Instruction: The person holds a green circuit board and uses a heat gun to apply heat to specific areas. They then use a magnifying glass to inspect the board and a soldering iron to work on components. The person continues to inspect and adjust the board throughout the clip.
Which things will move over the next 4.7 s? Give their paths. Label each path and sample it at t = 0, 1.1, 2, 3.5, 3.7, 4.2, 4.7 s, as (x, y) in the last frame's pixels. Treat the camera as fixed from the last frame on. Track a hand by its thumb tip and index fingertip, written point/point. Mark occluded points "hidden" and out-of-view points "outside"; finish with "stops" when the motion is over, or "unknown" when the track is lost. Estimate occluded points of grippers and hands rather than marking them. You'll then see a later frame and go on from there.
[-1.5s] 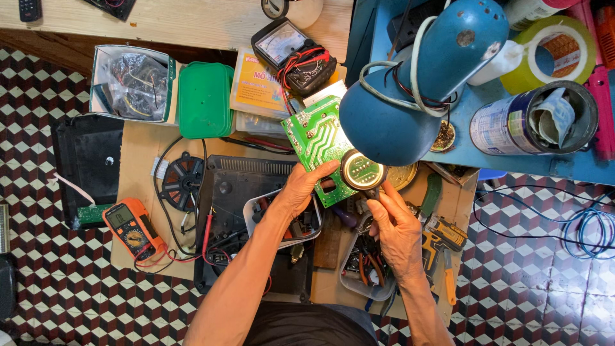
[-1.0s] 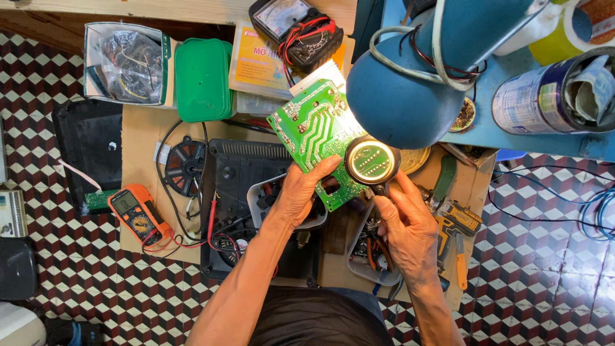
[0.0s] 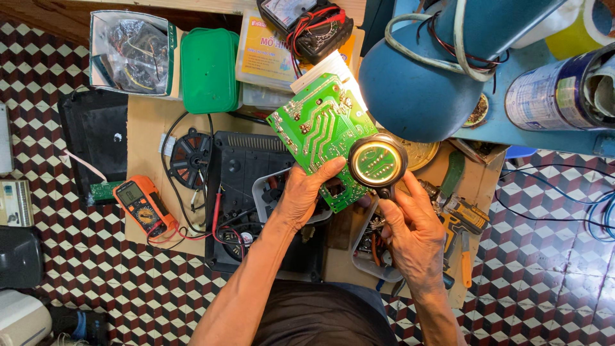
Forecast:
green circuit board: (323, 135) (321, 144) (327, 144) (326, 149) (328, 152) (368, 154) (380, 147)
black magnifying glass: (377, 163) (374, 169) (407, 177) hidden hidden hidden hidden
green-handled knife: (451, 181) (451, 181) (451, 181) (451, 181) (451, 181) (467, 184) (545, 199)
left hand: (339, 162)/(341, 146) (334, 166)/(338, 149) (339, 169)/(343, 150) (334, 168)/(333, 154) (337, 173)/(336, 156) (373, 176)/(374, 156) (385, 163)/(387, 148)
right hand: (385, 203)/(384, 190) (380, 208)/(381, 188) (424, 220)/(422, 211) (529, 209)/(512, 215) (472, 216)/(470, 218) (453, 189)/(457, 196) (495, 198)/(499, 188)

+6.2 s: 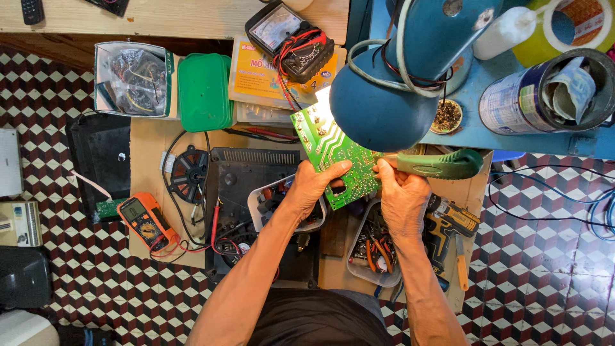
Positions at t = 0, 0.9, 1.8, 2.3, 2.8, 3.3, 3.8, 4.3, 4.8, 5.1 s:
green-handled knife: (430, 165) (438, 165) (433, 161) (442, 164) (430, 155) (429, 145) stops

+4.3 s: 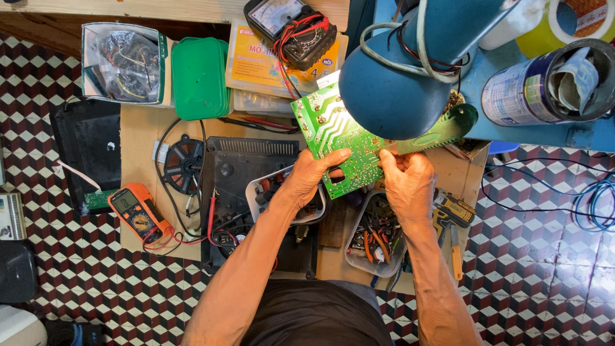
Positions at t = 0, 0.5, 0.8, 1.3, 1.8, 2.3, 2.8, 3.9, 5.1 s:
green circuit board: (337, 140) (338, 141) (338, 141) (338, 141) (339, 141) (338, 141) (335, 149) (305, 156) (299, 198)
green-handled knife: (431, 135) (433, 136) (433, 135) (435, 136) (435, 136) (436, 136) (419, 225) (402, 236) (402, 236)
left hand: (345, 153)/(348, 144) (346, 154)/(349, 145) (346, 154)/(350, 145) (346, 154)/(350, 145) (347, 154)/(350, 145) (347, 154)/(351, 145) (339, 158)/(343, 147) (307, 173)/(309, 155) (297, 215)/(304, 202)
right hand: (384, 152)/(386, 150) (386, 153)/(387, 151) (387, 153)/(388, 151) (386, 154)/(388, 152) (387, 154)/(389, 152) (387, 153)/(388, 150) (400, 252)/(400, 250) outside (337, 210)/(331, 202)

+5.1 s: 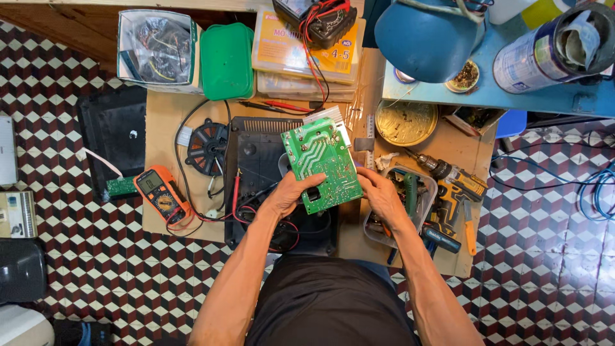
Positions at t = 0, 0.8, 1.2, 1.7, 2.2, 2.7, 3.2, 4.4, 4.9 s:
green circuit board: (322, 163) (308, 170) (315, 164) (347, 142) (327, 152) (332, 151) (338, 149) stops
black plastic appliance housing: (281, 186) (281, 186) (281, 186) (281, 186) (281, 186) (281, 186) (281, 186) (296, 185) (304, 182)
left hand: (321, 177)/(326, 169) (313, 182)/(312, 172) (320, 174)/(319, 159) (343, 155)/(346, 143) (327, 167)/(321, 150) (329, 166)/(313, 147) (267, 157)/(260, 150) (266, 171)/(259, 184) (269, 170)/(261, 184)
right hand: (359, 175)/(351, 170) (348, 183)/(344, 177) (364, 177)/(354, 173) (432, 210)/(414, 202) (478, 243)/(466, 241) (436, 219)/(434, 214) (380, 198)/(377, 196) (363, 208)/(354, 207) (371, 204)/(355, 209)

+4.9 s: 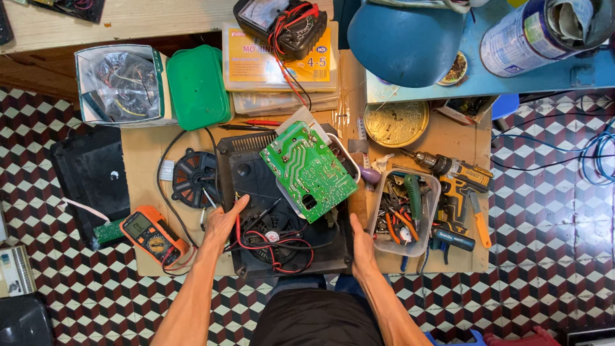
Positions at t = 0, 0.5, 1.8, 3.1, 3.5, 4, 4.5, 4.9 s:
green circuit board: (308, 169) (308, 169) (328, 131) (329, 131) (329, 131) (331, 132) (335, 124) (335, 124)
black plastic appliance housing: (284, 203) (292, 182) (301, 171) stops
blue desk lamp: (406, 38) (406, 38) outside (419, 22) (423, 19) outside stops
left hand: (247, 197)/(243, 211) (255, 177)/(250, 185) (325, 149)/(287, 141) (339, 157)/(305, 151) (341, 157)/(308, 150) (334, 160)/(307, 152) (269, 172)/(275, 174) (385, 165)/(379, 150)
right hand: (354, 215)/(340, 221) (355, 195)/(343, 203) outside outside outside (513, 146)/(517, 130) outside outside

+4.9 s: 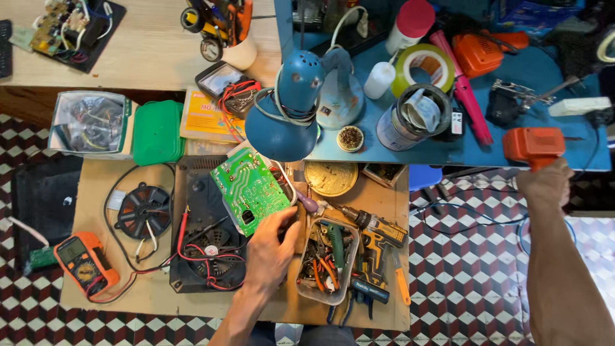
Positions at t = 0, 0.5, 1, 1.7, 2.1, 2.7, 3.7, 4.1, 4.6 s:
orange soldering gun: (534, 149) (542, 193) (459, 293) (411, 292) (344, 268) (355, 251) (413, 191) (416, 191) (420, 193)
blue solder wire spool: hidden (313, 133) (332, 186) (252, 275) (231, 253) (224, 238) hidden hidden hidden
left hand: (291, 225)/(289, 212) (313, 149)/(302, 142) (345, 192)/(323, 177) (270, 287)/(266, 251) (250, 253)/(238, 234) (268, 244)/(270, 237) (261, 211)/(262, 203) stops
right hand: (512, 173)/(562, 155) (525, 208)/(539, 198) (406, 315)/(417, 275) (356, 281)/(366, 257) (296, 266)/(308, 246) (311, 250)/(315, 234) (376, 192)/(402, 174) (379, 193)/(410, 170) (382, 196)/(406, 179)

